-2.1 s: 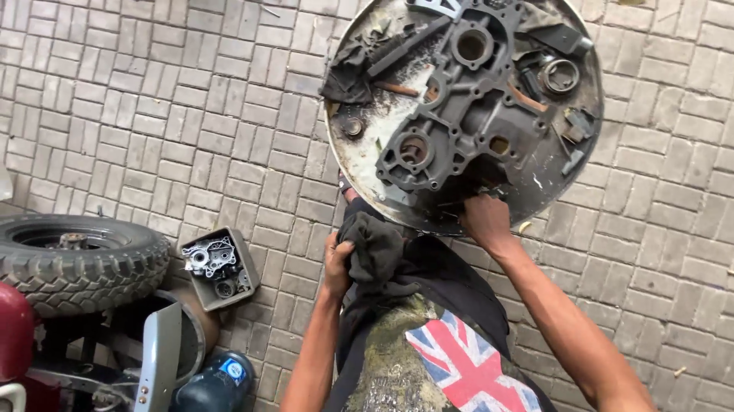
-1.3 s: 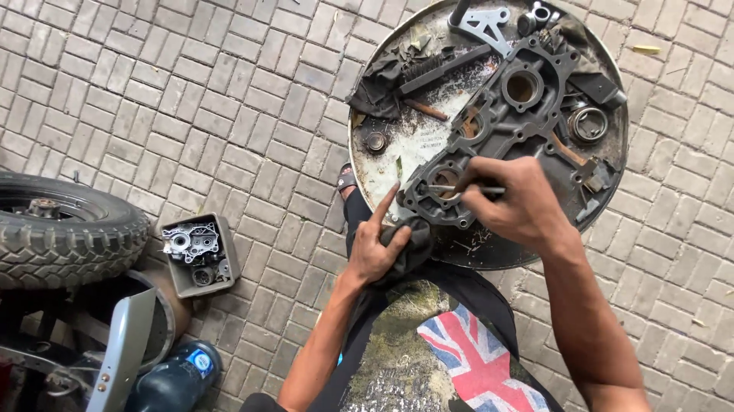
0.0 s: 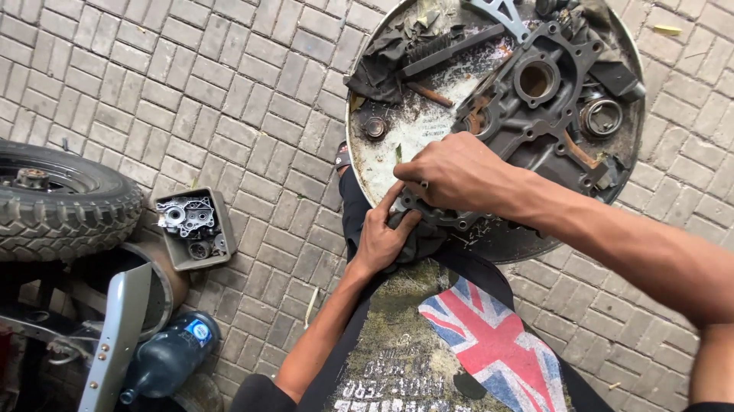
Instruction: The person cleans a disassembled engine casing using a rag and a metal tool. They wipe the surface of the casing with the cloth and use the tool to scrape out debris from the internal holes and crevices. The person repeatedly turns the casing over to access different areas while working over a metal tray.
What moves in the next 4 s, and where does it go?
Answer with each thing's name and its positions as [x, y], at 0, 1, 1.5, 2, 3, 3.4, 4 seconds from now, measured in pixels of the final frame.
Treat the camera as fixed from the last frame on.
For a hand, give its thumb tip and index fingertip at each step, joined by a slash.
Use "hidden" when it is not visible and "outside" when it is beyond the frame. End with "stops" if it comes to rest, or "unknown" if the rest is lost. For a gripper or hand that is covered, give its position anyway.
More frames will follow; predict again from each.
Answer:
thin metal scraper tool: [422, 184] [436, 175] [440, 153] [452, 164] [431, 148] [408, 148] [435, 190]

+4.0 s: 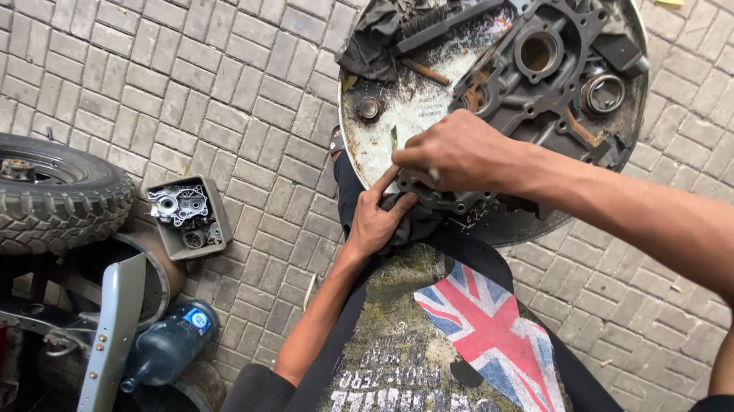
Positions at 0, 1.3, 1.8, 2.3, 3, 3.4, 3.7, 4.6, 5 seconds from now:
dark metal engine casing: [522, 103] [520, 114] [523, 112] [525, 105] [522, 107] [524, 106] [530, 102] [512, 125] [512, 125]
dark cleaning rag: [417, 222] [418, 230] [422, 224] [423, 221] [419, 223] [414, 224] [412, 217] [351, 220] [366, 202]
thin metal scraper tool: [431, 172] [462, 145] [465, 178] [446, 161] [455, 126] [415, 151] [421, 155] [467, 262] [463, 230]
left hand: [411, 195]/[397, 159] [415, 196]/[405, 155] [418, 193]/[408, 152] [418, 193]/[405, 153] [420, 191]/[410, 149] [414, 193]/[402, 156] [419, 191]/[406, 151] [359, 197]/[357, 201] [349, 178]/[360, 175]
right hand: [414, 165]/[414, 170] [428, 145]/[423, 162] [428, 166]/[410, 171] [425, 156]/[411, 165] [425, 143]/[425, 160] [412, 153]/[415, 164] [406, 166]/[411, 170] [466, 246]/[476, 233] [458, 230]/[472, 220]

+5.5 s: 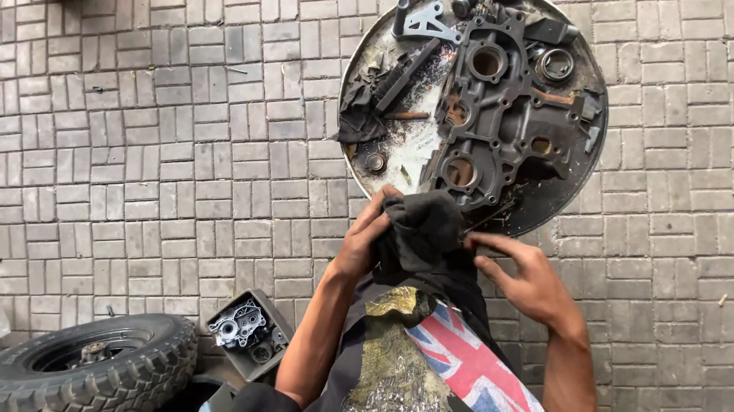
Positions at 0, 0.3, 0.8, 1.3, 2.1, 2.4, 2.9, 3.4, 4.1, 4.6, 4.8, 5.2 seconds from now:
dark cleaning rag: [420, 229] [406, 224] [398, 191] [383, 244] [451, 244] [466, 246] [469, 241] [481, 242] [473, 240] [471, 241] [466, 238] [473, 237]
left hand: [391, 211]/[408, 203] [363, 195]/[383, 176] [351, 172]/[371, 157] [340, 266]/[334, 259] [444, 235]/[452, 225] [453, 238]/[462, 231] [453, 236]/[459, 230] [467, 236]/[473, 230] [453, 237]/[460, 231] [451, 238]/[458, 231] [445, 232]/[451, 224] [452, 229]/[459, 222]
right hand: [479, 259]/[469, 238] [451, 261]/[443, 252] [444, 243]/[441, 259] [445, 238]/[451, 241] [449, 213]/[452, 202] [439, 180]/[440, 176] [463, 189]/[450, 189] [460, 196]/[451, 191] [460, 189]/[448, 181] [453, 186]/[455, 185] [449, 190]/[445, 187] [469, 193]/[447, 188]

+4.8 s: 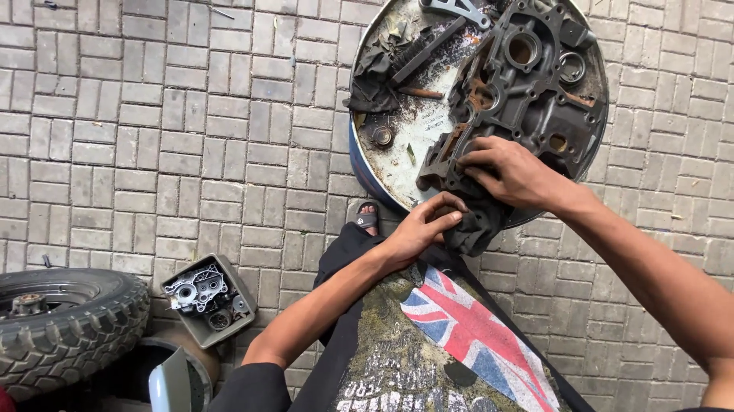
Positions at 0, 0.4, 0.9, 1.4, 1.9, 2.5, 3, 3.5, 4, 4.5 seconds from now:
dark cleaning rag: [477, 223] [483, 222] [491, 212] [461, 233] [454, 231] [466, 208] [468, 230] [474, 213] [479, 236] [473, 215]
left hand: [458, 214]/[463, 207] [466, 212]/[472, 206] [464, 212]/[471, 206] [466, 205]/[473, 191] [455, 206]/[453, 206] [465, 222]/[468, 210] [468, 222]/[476, 220] [457, 213]/[467, 209] [482, 215]/[486, 218] [484, 227]/[489, 224]
right hand: [468, 173]/[464, 169] [484, 179]/[464, 172] [520, 120]/[510, 104] [468, 210]/[470, 201] [475, 207]/[464, 210] [465, 212]/[467, 194] [486, 178]/[471, 176] [478, 166]/[465, 171] [475, 194]/[458, 179] [489, 180]/[472, 181]

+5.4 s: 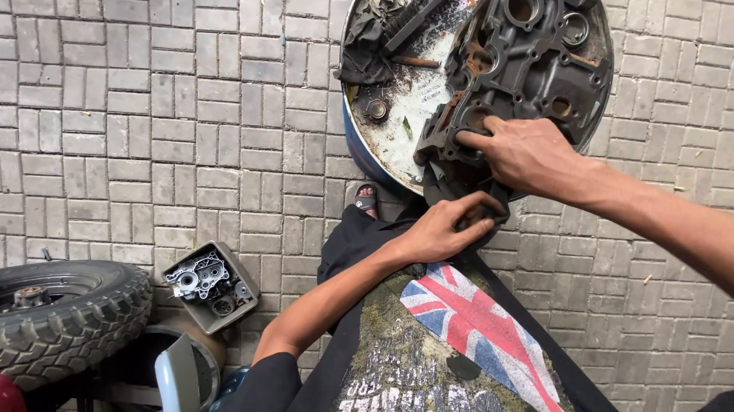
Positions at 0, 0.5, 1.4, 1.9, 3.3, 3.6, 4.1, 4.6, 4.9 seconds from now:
dark cleaning rag: [459, 188] [461, 202] [464, 222] [487, 208] [565, 173] [621, 161] [618, 157] [569, 154] [570, 151]
left hand: [489, 223]/[503, 211] [493, 247]/[500, 244] [452, 235]/[459, 227] [482, 269]/[453, 261] [551, 197]/[526, 210] [578, 190]/[557, 202] [559, 184]/[562, 196] [554, 185]/[558, 191] [554, 185]/[554, 194]
right hand: [494, 150]/[465, 140] [486, 176]/[482, 153] [481, 212]/[475, 191] [488, 219]/[499, 187] [583, 167]/[569, 154] [665, 158]/[652, 127] [656, 125]/[640, 141] [581, 125]/[565, 116] [582, 126]/[556, 120]

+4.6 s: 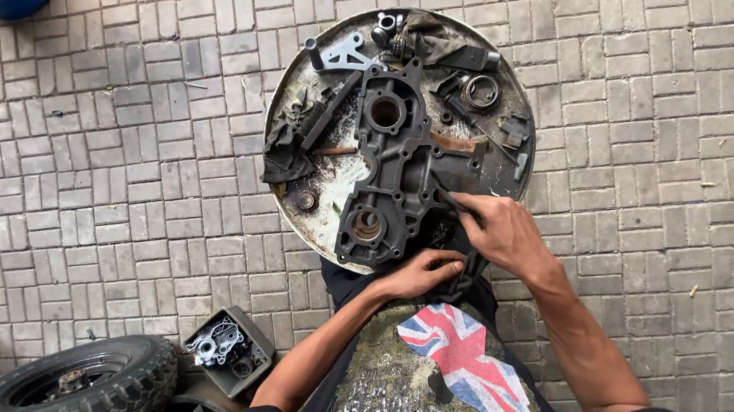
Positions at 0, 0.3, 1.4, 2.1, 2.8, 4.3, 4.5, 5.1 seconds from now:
dark cleaning rag: [466, 235] [463, 233] [462, 229] [461, 223] [454, 284] [396, 269] [392, 274] [392, 274]
thin metal scraper tool: hidden hidden hidden hidden hidden [502, 224] [489, 216] [491, 204]
left hand: [462, 264]/[470, 267] [461, 264]/[465, 272] [464, 267]/[464, 279] [469, 273]/[466, 284] [430, 311]/[404, 312] [424, 296]/[413, 269] [407, 328]/[419, 298] [361, 226]/[347, 186]
right hand: [462, 210]/[449, 201] [457, 216]/[438, 208] [459, 221]/[440, 194] [448, 231]/[441, 206] [505, 250]/[480, 260] [503, 214]/[481, 217] [492, 207]/[471, 208] [490, 194]/[477, 203]

